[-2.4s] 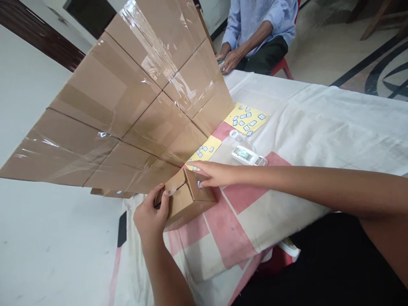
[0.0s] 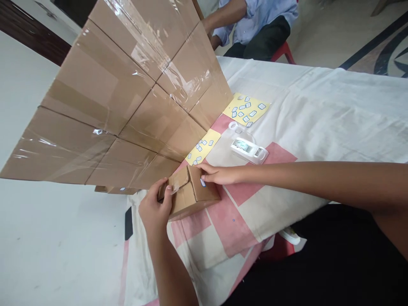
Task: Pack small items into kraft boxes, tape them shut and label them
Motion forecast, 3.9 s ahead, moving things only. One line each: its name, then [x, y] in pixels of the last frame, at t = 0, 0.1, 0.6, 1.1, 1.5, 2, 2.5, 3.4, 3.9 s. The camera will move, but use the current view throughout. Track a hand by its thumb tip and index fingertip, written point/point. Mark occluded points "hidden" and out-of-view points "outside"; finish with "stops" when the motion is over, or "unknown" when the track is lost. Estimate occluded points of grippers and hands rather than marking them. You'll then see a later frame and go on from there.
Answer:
kraft box with small label: [192, 192] [192, 191] [192, 191] [191, 191] [186, 194] [184, 196] [185, 196] [195, 207] [183, 206]
left hand: [168, 187]/[167, 181] [168, 186]/[166, 180] [168, 186]/[167, 180] [175, 192]/[173, 182] [173, 199]/[168, 191] [173, 190]/[174, 183] [177, 185]/[161, 168] [195, 202]/[195, 195] [206, 217]/[214, 202]
right hand: [201, 178]/[191, 172] [201, 177]/[191, 171] [199, 177]/[190, 170] [198, 181]/[190, 166] [198, 211]/[181, 181] [190, 191]/[188, 185] [194, 181]/[185, 174] [203, 181]/[203, 176] [203, 182]/[203, 177]

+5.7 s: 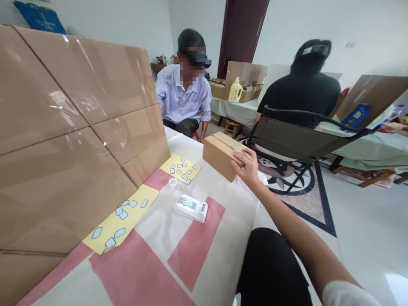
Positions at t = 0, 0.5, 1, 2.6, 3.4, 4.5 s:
kraft box with small label: [223, 155] [199, 135] stops
right hand: [232, 162]/[232, 155] [152, 147]/[155, 127] unknown

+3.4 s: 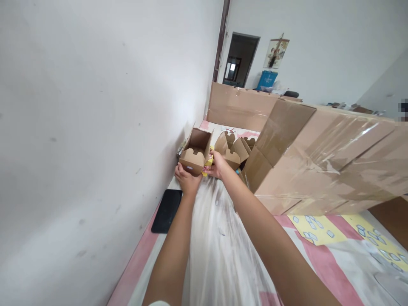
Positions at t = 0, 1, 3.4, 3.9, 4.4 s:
long kraft box: [195, 153] [288, 259] outside outside hidden
left hand: [201, 172]/[178, 163] outside/[220, 259] outside outside/[318, 303] unknown

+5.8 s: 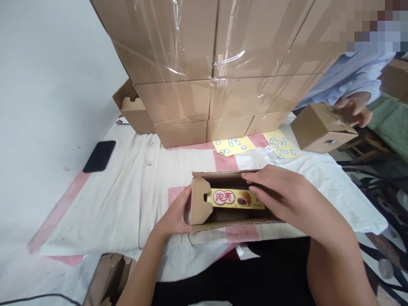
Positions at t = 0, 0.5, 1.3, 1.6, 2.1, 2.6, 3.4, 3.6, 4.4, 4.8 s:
long kraft box: [233, 204] [251, 209] [240, 205] [238, 201] [238, 202] [235, 199] [235, 198] [234, 198] [236, 199] [237, 200]
white tape dispenser: hidden hidden [305, 182] [305, 182] [299, 182] [296, 181] [294, 181] [296, 181] [306, 184] [305, 183]
left hand: [203, 228]/[197, 181] [200, 233]/[187, 193] [217, 204]/[218, 189] [229, 205]/[221, 190] [233, 212]/[223, 191] [229, 216]/[231, 190] stops
right hand: [255, 188]/[241, 178] [324, 198]/[283, 191] [282, 186]/[273, 187] [299, 174]/[293, 179] [287, 177]/[287, 181] [284, 176]/[284, 178] [283, 174]/[283, 173] [284, 175]/[285, 174] [287, 177]/[301, 180] [286, 178]/[296, 181]

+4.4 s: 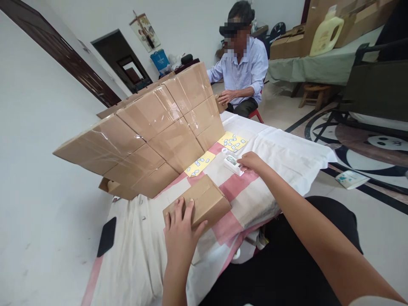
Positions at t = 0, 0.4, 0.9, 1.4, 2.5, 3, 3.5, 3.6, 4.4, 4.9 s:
right hand: [237, 164]/[243, 161] [237, 165]/[241, 164] [240, 168]/[246, 165] [241, 169]/[246, 168] [240, 169]/[244, 169] [239, 168]/[243, 170] [240, 166]/[243, 172] [241, 166]/[246, 172] [246, 163]/[252, 168] [242, 170]/[246, 173]

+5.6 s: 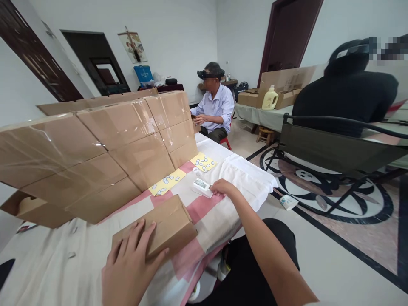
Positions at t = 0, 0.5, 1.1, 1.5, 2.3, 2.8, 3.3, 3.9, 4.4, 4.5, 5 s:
long kraft box: [159, 229] [160, 230] [159, 232] [162, 232] [160, 231] [162, 232] [161, 231] [161, 231] [162, 225] [166, 227] [177, 217]
left hand: [158, 245]/[153, 225] [157, 245]/[153, 225] [157, 244]/[154, 224] [157, 245]/[154, 223] [156, 245]/[155, 223] [155, 246]/[154, 224] [156, 246]/[154, 224] [155, 247]/[154, 224] [164, 233]/[159, 214] [167, 229]/[162, 211] [177, 209]/[176, 208]
right hand: [211, 193]/[214, 193] [211, 191]/[214, 192] [209, 189]/[213, 192] [209, 190]/[213, 192] [208, 190]/[213, 192] [211, 191]/[214, 192] [211, 192]/[214, 191] [212, 195]/[214, 192] [210, 188]/[205, 183] [209, 190]/[202, 178] [196, 184]/[196, 165]

